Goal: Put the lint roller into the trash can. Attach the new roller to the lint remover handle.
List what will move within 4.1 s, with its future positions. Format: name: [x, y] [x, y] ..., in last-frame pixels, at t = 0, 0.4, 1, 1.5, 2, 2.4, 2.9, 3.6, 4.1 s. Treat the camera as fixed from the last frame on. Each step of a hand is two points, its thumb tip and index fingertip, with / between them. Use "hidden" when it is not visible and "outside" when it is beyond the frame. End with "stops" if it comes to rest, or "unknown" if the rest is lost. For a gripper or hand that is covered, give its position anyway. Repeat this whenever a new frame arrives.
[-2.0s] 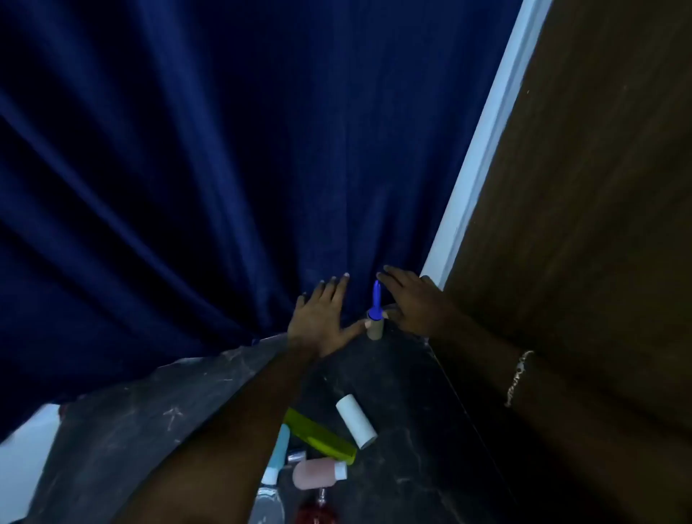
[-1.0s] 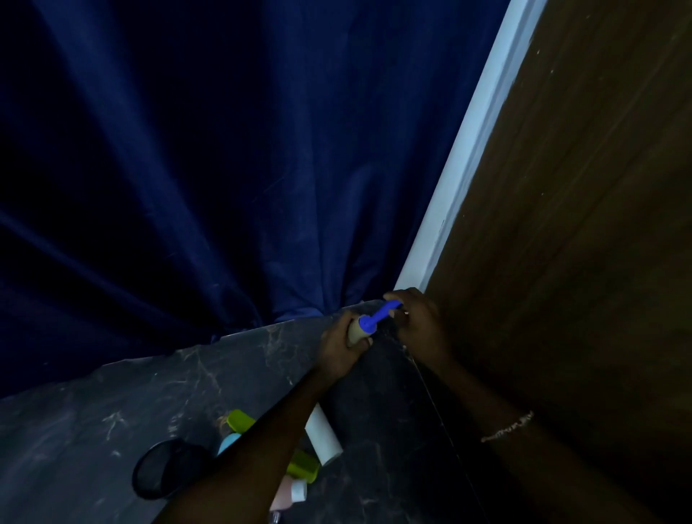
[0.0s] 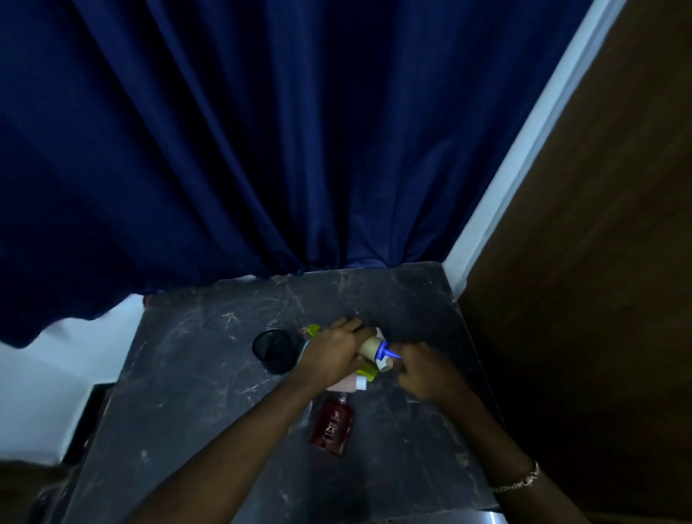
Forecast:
blue lint roller handle: [385, 351] [337, 363] [174, 414] [54, 515] outside outside outside [99, 498] [264, 382]
used brown cardboard roll: [369, 348] [261, 355] [90, 452] outside outside outside outside hidden hidden
left hand: [364, 361]/[371, 336] [257, 372]/[266, 338] [93, 478]/[84, 442] outside outside outside outside outside [228, 419]/[208, 378]
right hand: [397, 370]/[392, 353] [349, 376]/[343, 374] [176, 426]/[176, 434] outside outside outside outside [91, 520]/[91, 520] [258, 396]/[257, 397]

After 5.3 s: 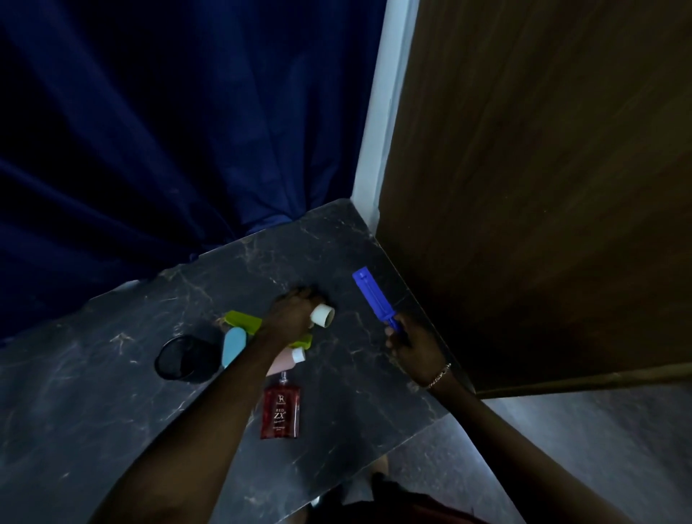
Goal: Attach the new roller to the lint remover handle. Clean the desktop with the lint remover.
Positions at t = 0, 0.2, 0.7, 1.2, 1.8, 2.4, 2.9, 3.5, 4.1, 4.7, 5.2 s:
blue lint roller handle: [388, 317] [379, 324] [346, 371] [281, 390] [241, 422] [294, 357] [344, 263] [297, 293] [363, 249] [283, 298] [359, 249]
white lint roll: [319, 314] [318, 304] [273, 363] [248, 392] [203, 424] [270, 331] [333, 245] [278, 280] [353, 231] [263, 286] [353, 231]
left hand: [311, 328]/[324, 301] [318, 320]/[319, 291] [277, 380]/[286, 339] [257, 415]/[263, 370] [210, 445]/[206, 383] [234, 366]/[204, 311] [257, 312]/[229, 269] [247, 300]/[217, 264] [248, 301]/[218, 266] [241, 305]/[214, 274] [248, 298]/[219, 263]
right hand: [387, 331]/[383, 320] [381, 338]/[378, 328] [356, 378]/[353, 374] [283, 402]/[294, 398] [256, 426]/[257, 422] [302, 366]/[306, 379] [341, 269]/[350, 268] [304, 302]/[306, 291] [360, 260]/[370, 257] [291, 306]/[294, 297] [357, 262]/[366, 259]

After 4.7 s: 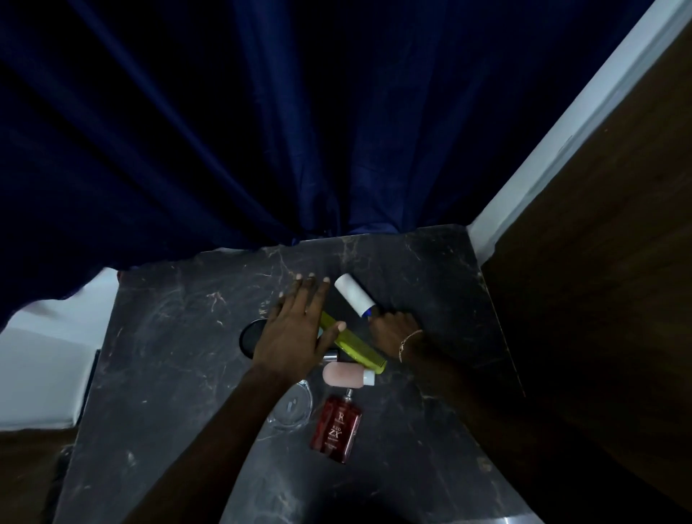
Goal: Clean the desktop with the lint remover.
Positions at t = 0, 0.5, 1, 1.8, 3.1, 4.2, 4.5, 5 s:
blue lint roller handle: [370, 312] [465, 288] [406, 292] [466, 290] [371, 286] [416, 224] stops
white lint roll: [354, 294] [464, 267] [397, 272] [465, 268] [360, 270] [409, 243] stops
left hand: [341, 320]/[322, 277] [349, 313]/[331, 268] [344, 315]/[326, 270] [346, 307]/[330, 263] [340, 305]/[341, 261] [411, 243]/[406, 233] [414, 243]/[409, 232] [414, 250]/[393, 218]
right hand: [376, 324]/[380, 315] [458, 301]/[469, 301] [408, 306]/[415, 300] [461, 301]/[468, 305] [368, 295]/[373, 304] [415, 224]/[416, 224] stops

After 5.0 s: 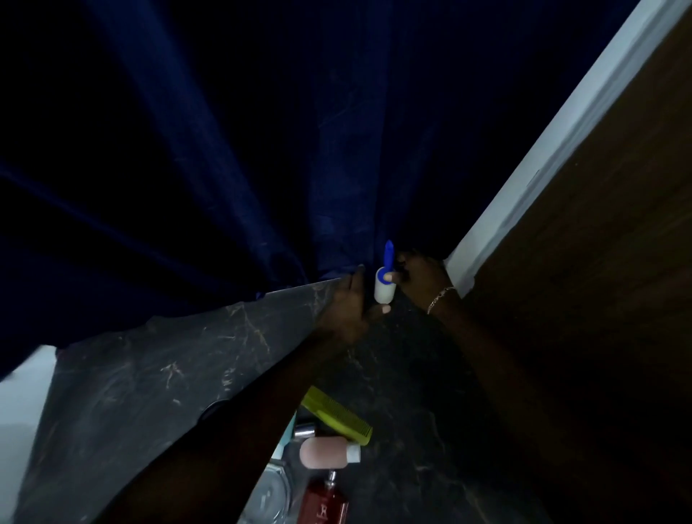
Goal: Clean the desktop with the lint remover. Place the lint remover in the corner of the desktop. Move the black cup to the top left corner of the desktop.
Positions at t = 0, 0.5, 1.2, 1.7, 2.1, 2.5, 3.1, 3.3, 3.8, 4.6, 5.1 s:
black cup: [213, 412] [213, 412] [213, 412] [213, 412] [225, 428] [147, 427] [59, 376] [67, 370] [69, 371] stops
left hand: [389, 302]/[363, 265] [330, 394]/[309, 342] outside/[154, 513] [224, 479]/[181, 434] [224, 467]/[203, 424] [144, 462]/[119, 420] [49, 402]/[27, 366] [59, 400]/[37, 366] [59, 405]/[35, 368] [119, 520]/[103, 467] [230, 523]/[218, 473]
right hand: [389, 277]/[393, 269] [357, 369]/[388, 311] outside/[284, 480] [237, 473]/[263, 406] [228, 457]/[241, 405] [154, 454]/[166, 404] [54, 401]/[78, 353] [52, 397]/[76, 353] [63, 395]/[85, 342] [134, 521]/[157, 455] [262, 519]/[285, 469]

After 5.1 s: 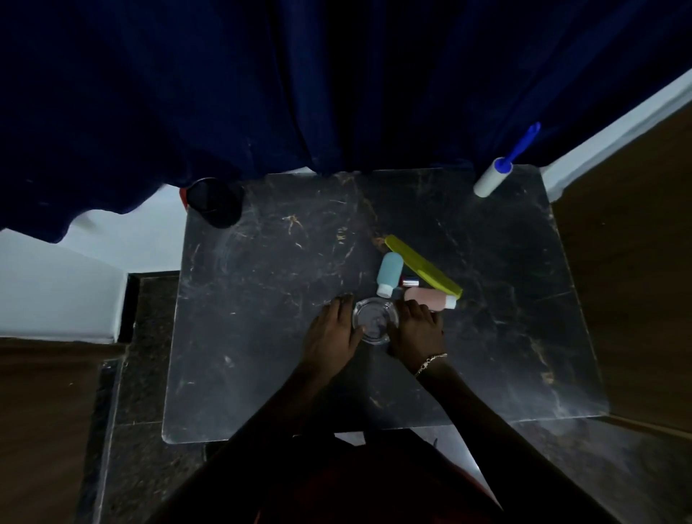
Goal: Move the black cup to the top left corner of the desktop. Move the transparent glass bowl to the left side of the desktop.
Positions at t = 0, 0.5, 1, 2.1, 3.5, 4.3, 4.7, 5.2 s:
transparent glass bowl: [375, 320] [375, 320] [355, 322] [217, 260] stops
left hand: [362, 325]/[348, 295] [356, 320]/[350, 306] [336, 325]/[332, 316] [200, 266]/[196, 254] [239, 304]/[221, 277] [389, 321]/[376, 288] [419, 327]/[401, 328] [420, 350]/[406, 347]
right hand: [389, 325]/[402, 299] [398, 345]/[402, 326] [376, 320]/[379, 317] [232, 255]/[235, 244] [262, 305]/[275, 272] [411, 326]/[426, 297] [434, 335]/[443, 337] [420, 352]/[432, 352]

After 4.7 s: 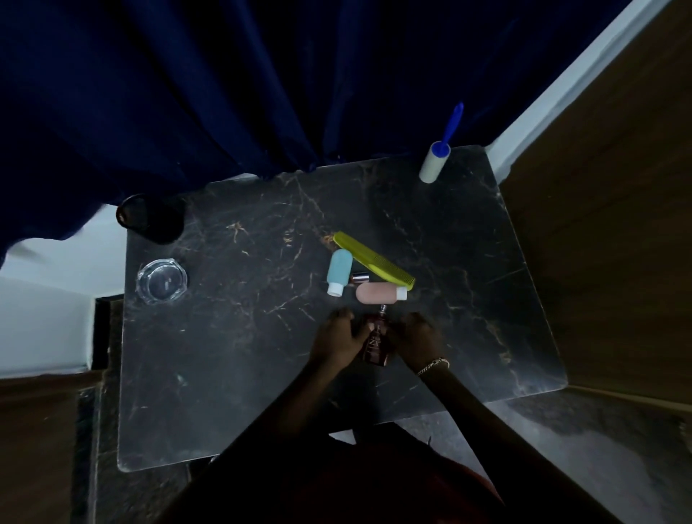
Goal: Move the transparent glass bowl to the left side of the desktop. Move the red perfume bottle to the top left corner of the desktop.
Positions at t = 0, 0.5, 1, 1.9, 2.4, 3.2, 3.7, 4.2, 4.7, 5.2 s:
red perfume bottle: [375, 341] [371, 347] [318, 336] [293, 348] [296, 349] [295, 349] [296, 346] [301, 345] [289, 347] [261, 337]
silver perfume cap: [360, 279] [360, 279] [360, 279] [360, 279] hidden hidden hidden [338, 283] [297, 302] [274, 296]
left hand: [371, 323]/[355, 326] [373, 346]/[358, 345] [327, 326]/[319, 312] [306, 334]/[296, 319] [306, 337]/[296, 322] [306, 338]/[297, 322] [307, 333]/[296, 318] [317, 335]/[304, 319] [303, 339]/[292, 322] [274, 328]/[266, 317]
right hand: [386, 329]/[396, 330] [371, 349]/[385, 347] [356, 297]/[357, 288] [360, 295]/[356, 269] [361, 291]/[359, 271] [364, 284]/[362, 273] [364, 281]/[360, 266] [338, 292]/[335, 280] [297, 311]/[300, 291] [274, 298]/[273, 285]

